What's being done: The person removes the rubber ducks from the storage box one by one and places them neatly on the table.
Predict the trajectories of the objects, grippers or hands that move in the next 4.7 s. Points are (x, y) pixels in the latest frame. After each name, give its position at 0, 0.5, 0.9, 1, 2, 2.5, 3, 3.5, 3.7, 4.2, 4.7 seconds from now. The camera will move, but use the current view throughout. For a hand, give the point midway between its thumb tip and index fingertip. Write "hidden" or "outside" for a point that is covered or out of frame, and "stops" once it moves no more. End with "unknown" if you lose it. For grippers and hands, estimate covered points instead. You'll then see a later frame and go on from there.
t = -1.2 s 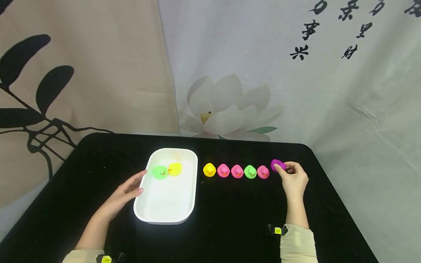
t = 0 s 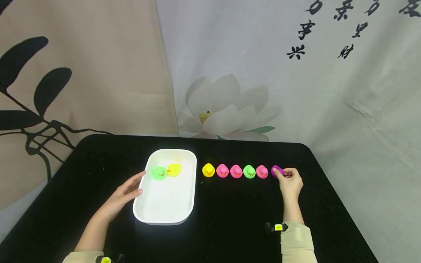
right hand: (275, 170) (273, 172) (272, 171) (272, 172) (278, 161) (266, 157) (235, 160) (204, 163) (191, 165) (176, 168) (170, 167)

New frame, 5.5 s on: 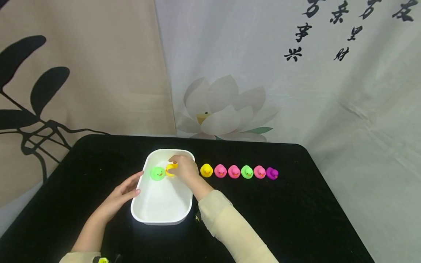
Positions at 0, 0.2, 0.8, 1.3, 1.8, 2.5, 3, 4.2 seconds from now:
yellow rubber duck: (172, 169) (172, 169) (171, 170) (173, 167) (175, 166) (184, 163) (197, 162) (234, 164)
right hand: (165, 166) (166, 167) (166, 167) (166, 164) (168, 163) (178, 163) (192, 162) (230, 164)

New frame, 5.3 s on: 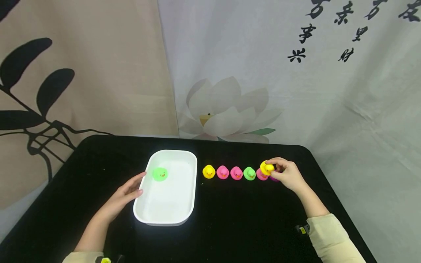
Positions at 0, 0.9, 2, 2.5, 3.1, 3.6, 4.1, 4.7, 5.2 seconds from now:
yellow rubber duck: (266, 168) (282, 168) (287, 173) stops
right hand: (264, 168) (280, 167) (285, 171) (284, 173) (285, 172) (283, 164) (271, 161) (243, 165) (214, 169)

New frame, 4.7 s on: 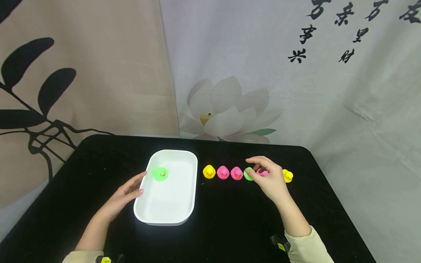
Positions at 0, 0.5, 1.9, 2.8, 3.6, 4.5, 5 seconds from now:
right hand: (243, 165) (214, 169) (164, 175) (160, 171) stops

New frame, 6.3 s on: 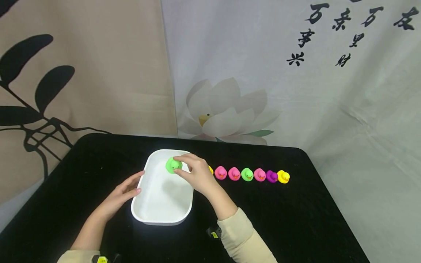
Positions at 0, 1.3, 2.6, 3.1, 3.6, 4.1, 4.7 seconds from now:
green rubber duck: (174, 166) (218, 161) (259, 164) (272, 168) (284, 167) (291, 170) (296, 172)
right hand: (170, 165) (216, 162) (257, 165) (271, 167) (283, 168) (290, 169) (295, 171)

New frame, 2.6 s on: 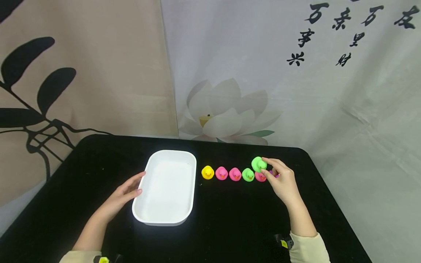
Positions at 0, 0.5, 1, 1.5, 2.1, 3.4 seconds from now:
green rubber duck: (259, 164) (272, 168) (285, 168) (292, 170) (297, 173) (297, 179)
right hand: (257, 165) (271, 167) (284, 168) (291, 169) (296, 171) (296, 177)

